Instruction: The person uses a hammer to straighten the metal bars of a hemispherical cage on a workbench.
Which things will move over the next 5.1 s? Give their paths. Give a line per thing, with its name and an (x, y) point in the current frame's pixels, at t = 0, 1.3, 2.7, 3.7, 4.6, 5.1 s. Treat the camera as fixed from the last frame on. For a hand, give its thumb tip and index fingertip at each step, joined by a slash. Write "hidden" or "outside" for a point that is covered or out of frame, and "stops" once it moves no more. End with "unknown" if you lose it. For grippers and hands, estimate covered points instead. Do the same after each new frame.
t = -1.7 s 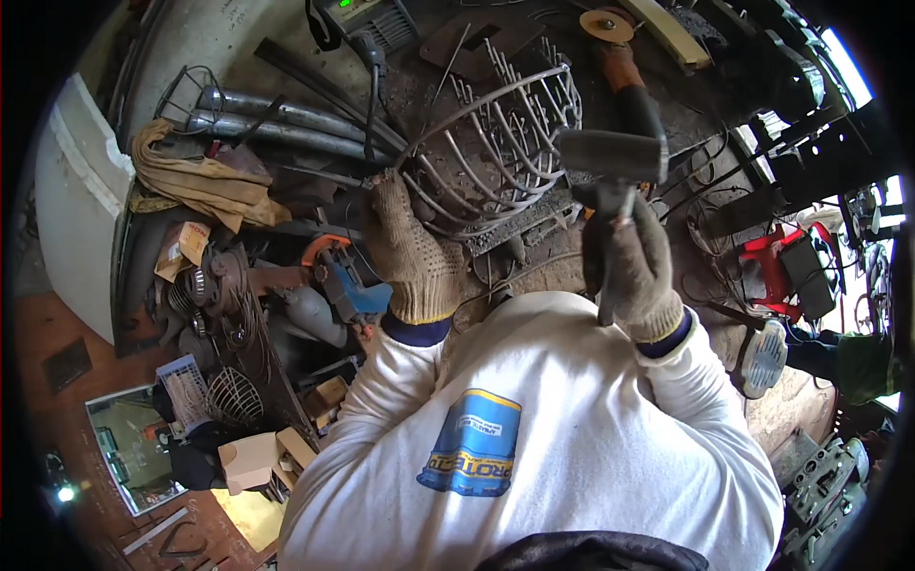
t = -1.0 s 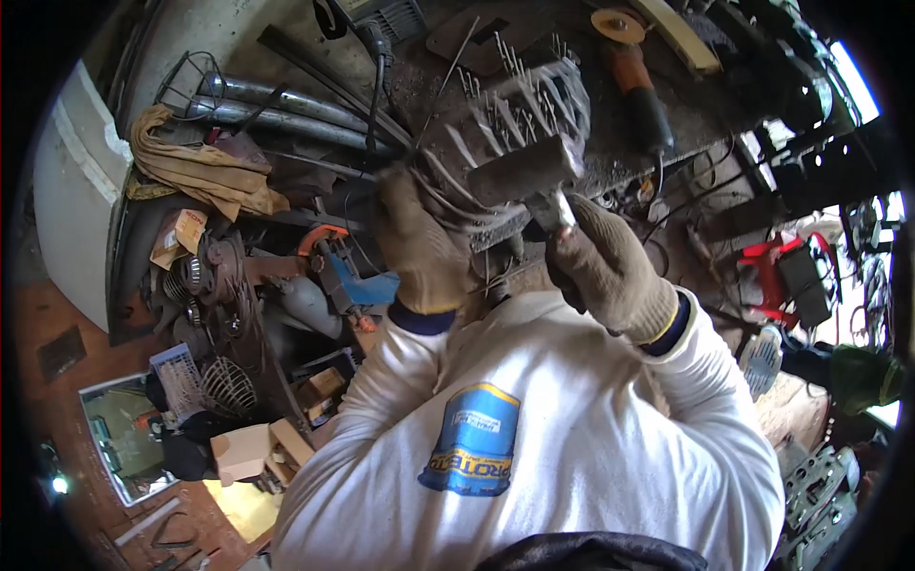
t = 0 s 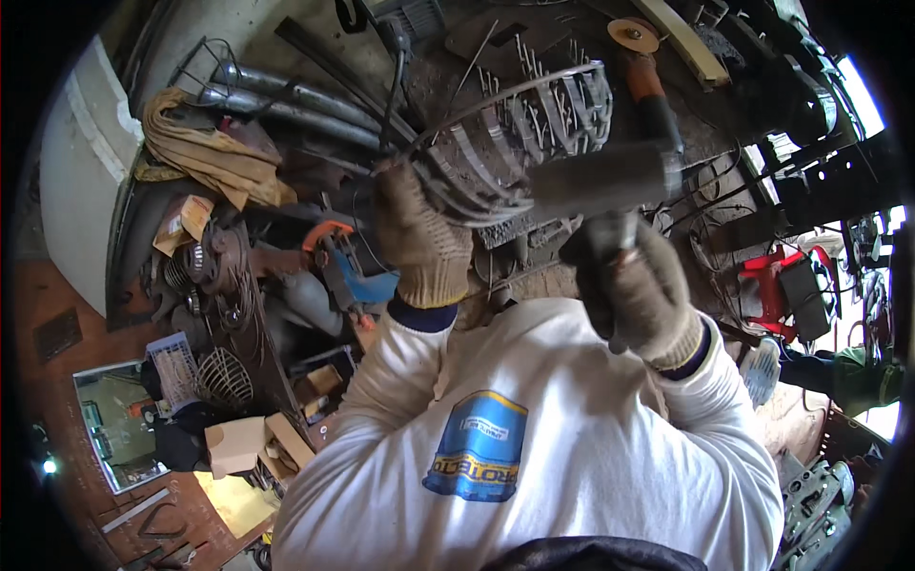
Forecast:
hemispherical metal wire cage: (508, 146) (537, 166) (548, 204) (445, 177) (467, 187) (451, 177)
steel hammer with metal handle: (612, 221) (634, 191) (652, 153) (616, 126) (541, 223) (554, 198)
left hand: (390, 160)/(407, 136) (435, 164)/(439, 152) (507, 176)/(495, 177) (419, 198)/(425, 187) (425, 226)/(413, 212) (409, 227)/(395, 202)
right hand: (618, 235)/(573, 235) (640, 220)/(597, 217) (616, 191)/(615, 176) (582, 143)/(590, 127) (538, 244)/(539, 240) (544, 216)/(542, 212)

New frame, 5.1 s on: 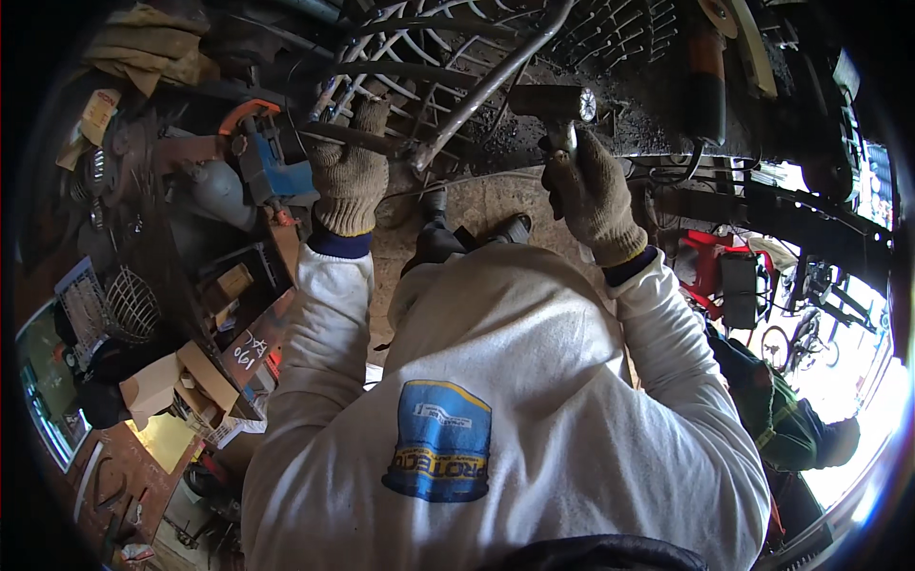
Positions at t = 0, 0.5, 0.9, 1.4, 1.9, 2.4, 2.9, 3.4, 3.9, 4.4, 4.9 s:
hemispherical metal wire cage: (436, 69) (469, 94) (457, 80) (479, 99) (484, 84) (485, 87) (473, 64) (368, 11) (453, 18) outside outside
steel hammer with metal handle: (563, 131) (557, 101) (561, 120) (569, 102) (580, 100) (588, 99) (606, 133) (584, 113) (680, 221) hidden hidden
left hand: (361, 125)/(350, 90) (364, 129)/(362, 103) (371, 131)/(366, 106) (389, 136)/(374, 117) (377, 128)/(373, 109) (386, 117)/(381, 91) (371, 115)/(362, 102) (329, 65)/(300, 32) (388, 80)/(363, 33) (447, 32)/outside (357, 63)/outside
right hand: (554, 154)/(547, 145) (546, 131)/(545, 142) (546, 152)/(544, 166) (550, 134)/(551, 145) (559, 132)/(563, 145) (538, 138)/(545, 133) (598, 157)/(603, 149) (600, 127)/(591, 102) (566, 119)/(549, 112) (654, 148)/(614, 115) (658, 176)/(629, 134)

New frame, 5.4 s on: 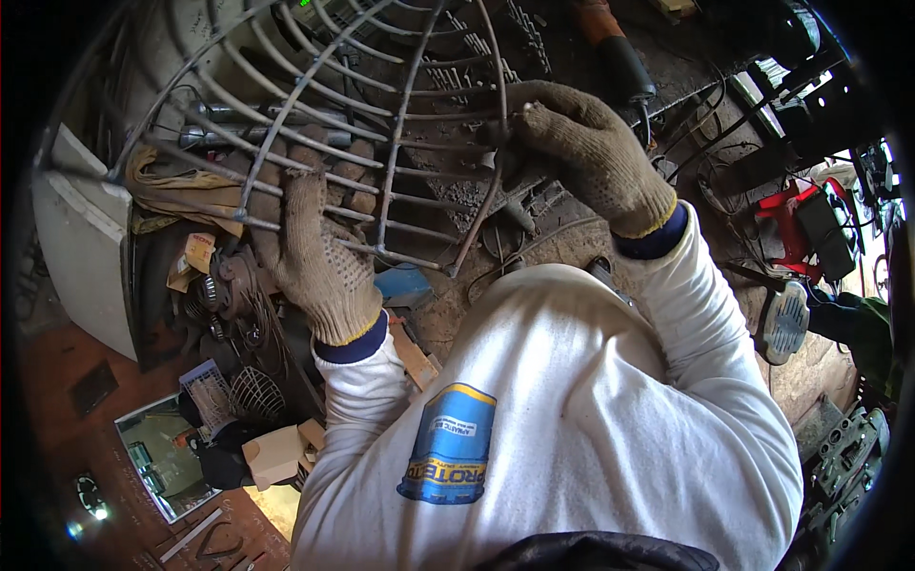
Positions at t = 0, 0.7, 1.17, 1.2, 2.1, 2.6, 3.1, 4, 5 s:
hemispherical metal wire cage: (315, 121) (372, 135) (400, 167) (403, 167) (427, 187) (395, 189) (434, 165) (439, 158) (434, 147)
steel hammer with metal handle: hidden hidden hidden hidden hidden (550, 124) (559, 128) (630, 115) (618, 135)
left hand: (299, 183)/(279, 157) (374, 238)/(339, 181) (294, 204)/(301, 192) (297, 204)/(305, 192) (345, 215)/(327, 175) (295, 195)/(303, 182) (356, 156)/(347, 133) (370, 141)/(366, 141) (349, 133)/(351, 134)
right hand: (522, 120)/(491, 116) (499, 110)/(482, 135) (491, 94)/(461, 96) (487, 102)/(459, 104) (525, 132)/(529, 107) (562, 142)/(562, 128) (539, 154)/(537, 120) (565, 160)/(562, 121) (560, 158)/(561, 113)

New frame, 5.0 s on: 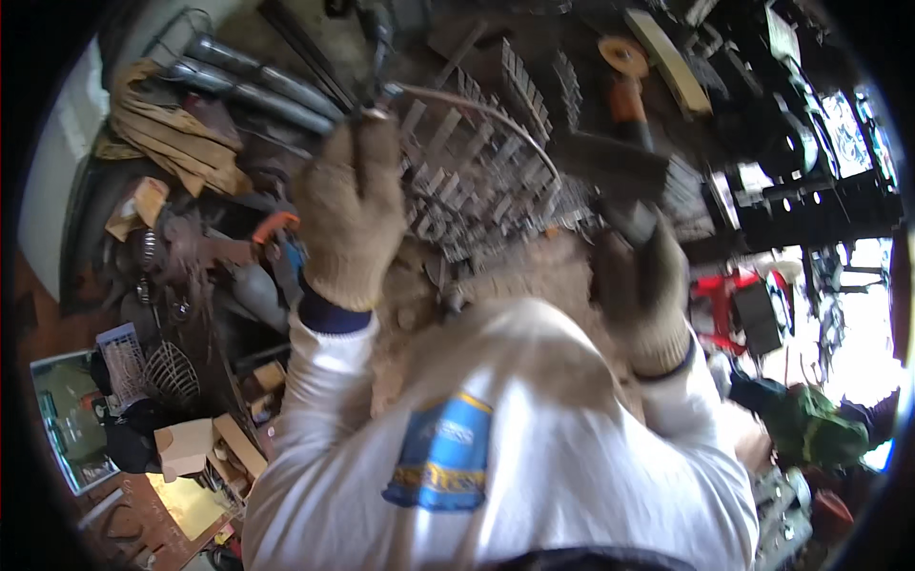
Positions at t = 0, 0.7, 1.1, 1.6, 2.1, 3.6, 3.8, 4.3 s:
hemispherical metal wire cage: (472, 171) (470, 185) (482, 181) (470, 202) (471, 212) (518, 184) (523, 191) (517, 184)
steel hammer with metal handle: (629, 207) (554, 201) (594, 201) (595, 153) (521, 124) (628, 184) (603, 186) (625, 181)
left hand: (390, 126)/(387, 127) (401, 136)/(392, 139) (417, 141)/(399, 137) (402, 160)/(392, 168) (398, 171)/(390, 170) (483, 144)/(459, 130) (489, 140)/(466, 132) (475, 137)/(452, 137)
right hand: (594, 221)/(602, 179) (542, 229)/(547, 203) (601, 222)/(589, 196) (556, 187)/(562, 158) (500, 190)/(495, 142) (620, 214)/(616, 183) (587, 221)/(597, 194) (612, 206)/(604, 191)

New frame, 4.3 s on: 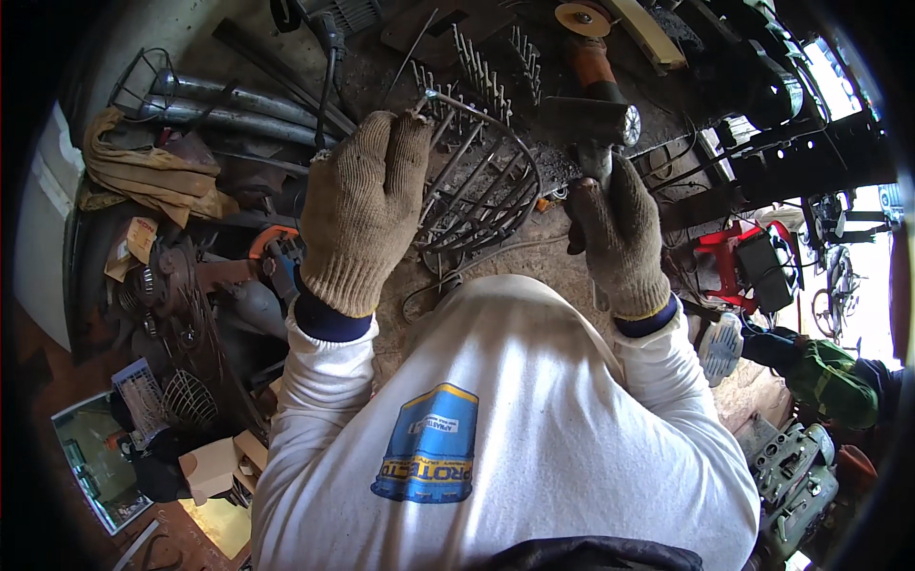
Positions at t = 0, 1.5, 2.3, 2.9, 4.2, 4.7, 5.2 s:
hemispherical metal wire cage: (475, 174) (465, 175) (479, 166) (498, 163) (474, 163) (442, 183) (442, 189)
steel hammer with metal handle: (595, 154) (594, 175) (558, 163) (651, 203) (600, 146) (532, 132) (518, 136)
left hand: (424, 134)/(403, 137) (414, 141)/(390, 139) (423, 167)/(411, 155) (450, 164)/(428, 165) (416, 159)/(399, 168) (382, 191)/(373, 184) (407, 160)/(414, 158)
right hand: (584, 183)/(575, 168) (542, 217)/(559, 164) (534, 207)/(547, 170) (563, 223)/(575, 185) (570, 182)/(578, 171) (501, 174)/(524, 147) (491, 178)/(516, 153)

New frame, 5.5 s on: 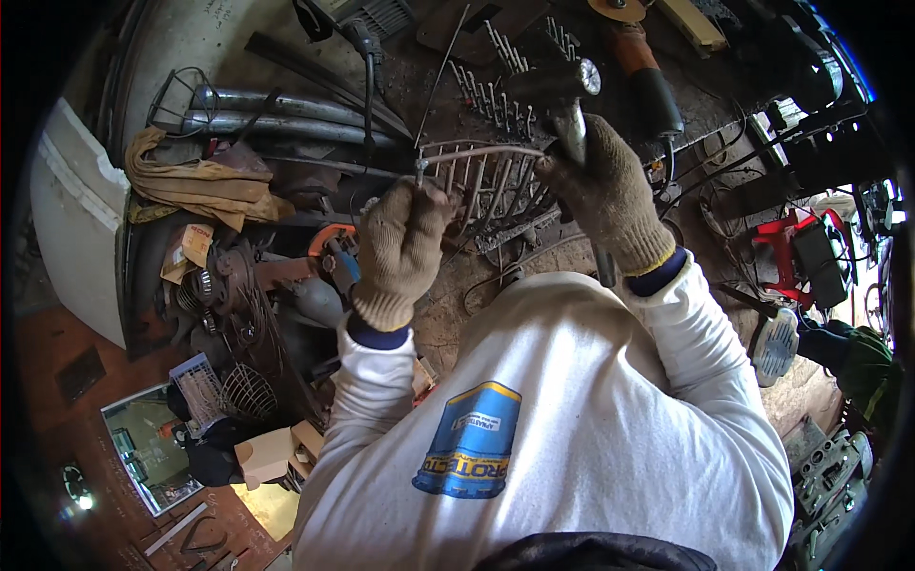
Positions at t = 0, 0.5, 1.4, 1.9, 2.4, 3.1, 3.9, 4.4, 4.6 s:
hemispherical metal wire cage: (489, 190) (478, 163) (475, 191) (466, 209) (461, 219) (457, 208) (453, 194) (458, 197) (461, 192)
steel hammer with metal handle: (568, 123) (584, 151) (570, 119) (546, 139) (538, 146) (626, 127) (612, 142) (603, 155) (621, 143)
left hand: (437, 196)/(440, 194) (416, 152)/(424, 151) (402, 186)/(410, 155) (439, 188)/(428, 142) (411, 205)/(405, 171) (334, 198)/(345, 186) (390, 164)/(386, 151) (375, 166)/(368, 150) (347, 160)/(345, 148)
right hand: (540, 165)/(564, 140) (564, 181)/(580, 145) (549, 156)/(566, 142) (531, 191)/(547, 162) (519, 200)/(546, 172) (605, 132)/(606, 114) (595, 159)/(595, 135) (588, 175)/(586, 155) (603, 154)/(602, 132)

